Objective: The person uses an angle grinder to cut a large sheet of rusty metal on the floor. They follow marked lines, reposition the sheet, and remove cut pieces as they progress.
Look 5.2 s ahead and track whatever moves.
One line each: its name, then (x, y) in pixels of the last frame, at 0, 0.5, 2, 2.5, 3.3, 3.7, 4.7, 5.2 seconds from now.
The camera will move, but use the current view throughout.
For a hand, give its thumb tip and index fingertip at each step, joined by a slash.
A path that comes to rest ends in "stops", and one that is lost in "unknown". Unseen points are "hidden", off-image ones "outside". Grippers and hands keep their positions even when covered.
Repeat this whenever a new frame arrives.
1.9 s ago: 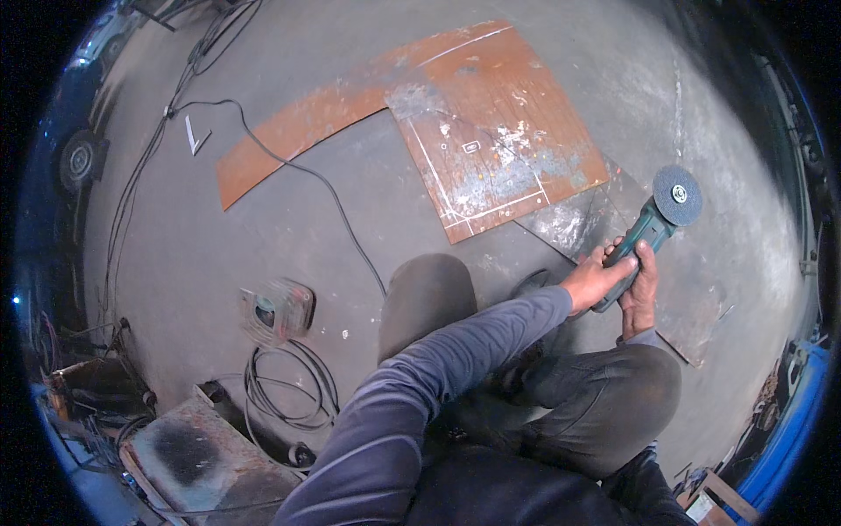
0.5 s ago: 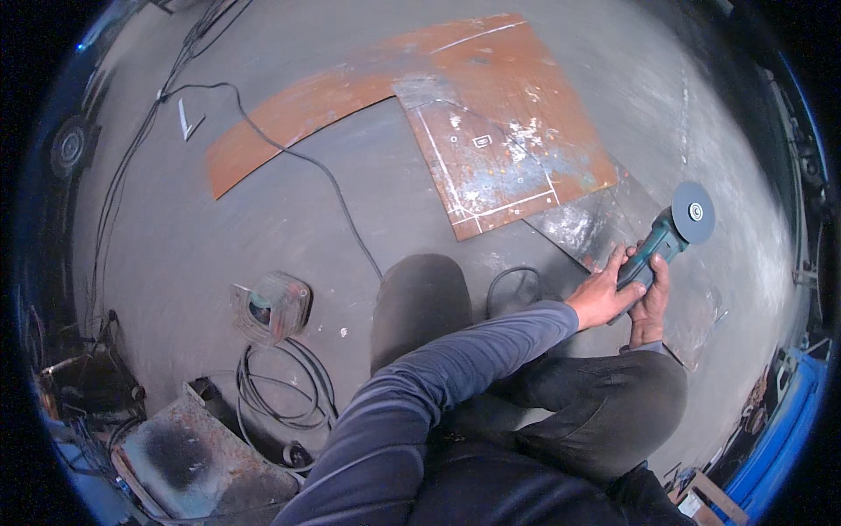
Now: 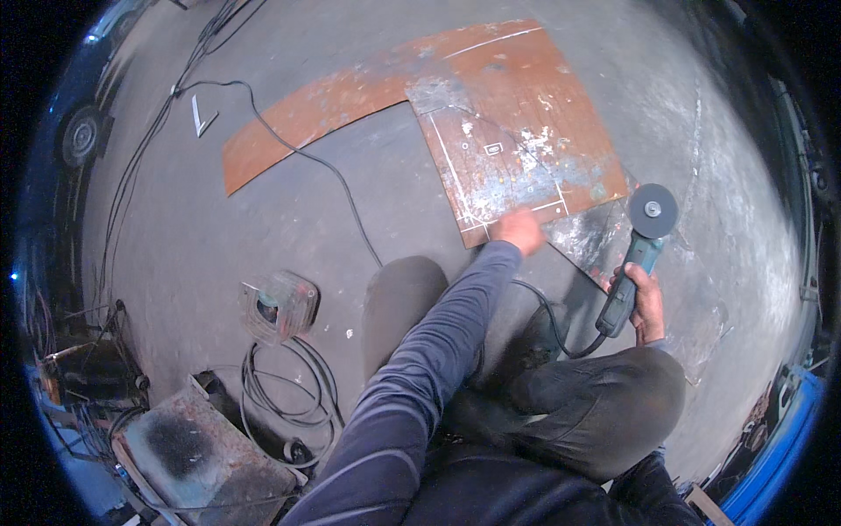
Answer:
teal corded angle grinder: (641, 255) (610, 257) (607, 235) (609, 231) stops
left hand: (545, 236)/(525, 217) (481, 219)/(440, 207) (478, 222)/(441, 211) (481, 220)/(443, 211) stops
right hand: (630, 266)/(625, 263) (601, 276)/(602, 261) (602, 262)/(610, 247) (603, 260)/(613, 239) (598, 259)/(610, 237) (602, 260)/(614, 230) stops

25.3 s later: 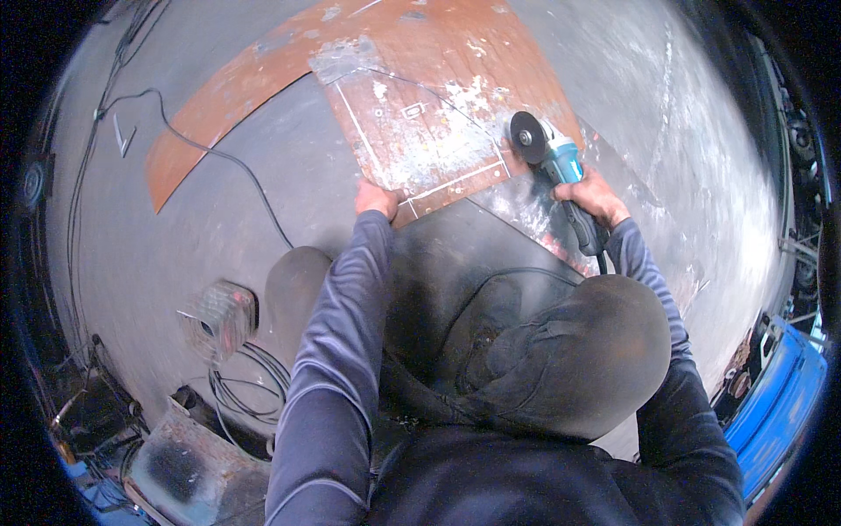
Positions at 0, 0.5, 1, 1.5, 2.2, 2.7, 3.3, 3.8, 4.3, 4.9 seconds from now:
teal corded angle grinder: (562, 162) (547, 162) (548, 160) (548, 154) (549, 156) (548, 157) (555, 137) (548, 132) (542, 129) (537, 126)
right hand: (557, 194)/(564, 173) (546, 194)/(556, 173) (542, 193)/(555, 173) (539, 181)/(545, 175) (543, 191)/(553, 176) (544, 189)/(557, 172) (557, 172)/(566, 148) (560, 166)/(563, 136) (554, 162)/(556, 134) (550, 160)/(555, 128)

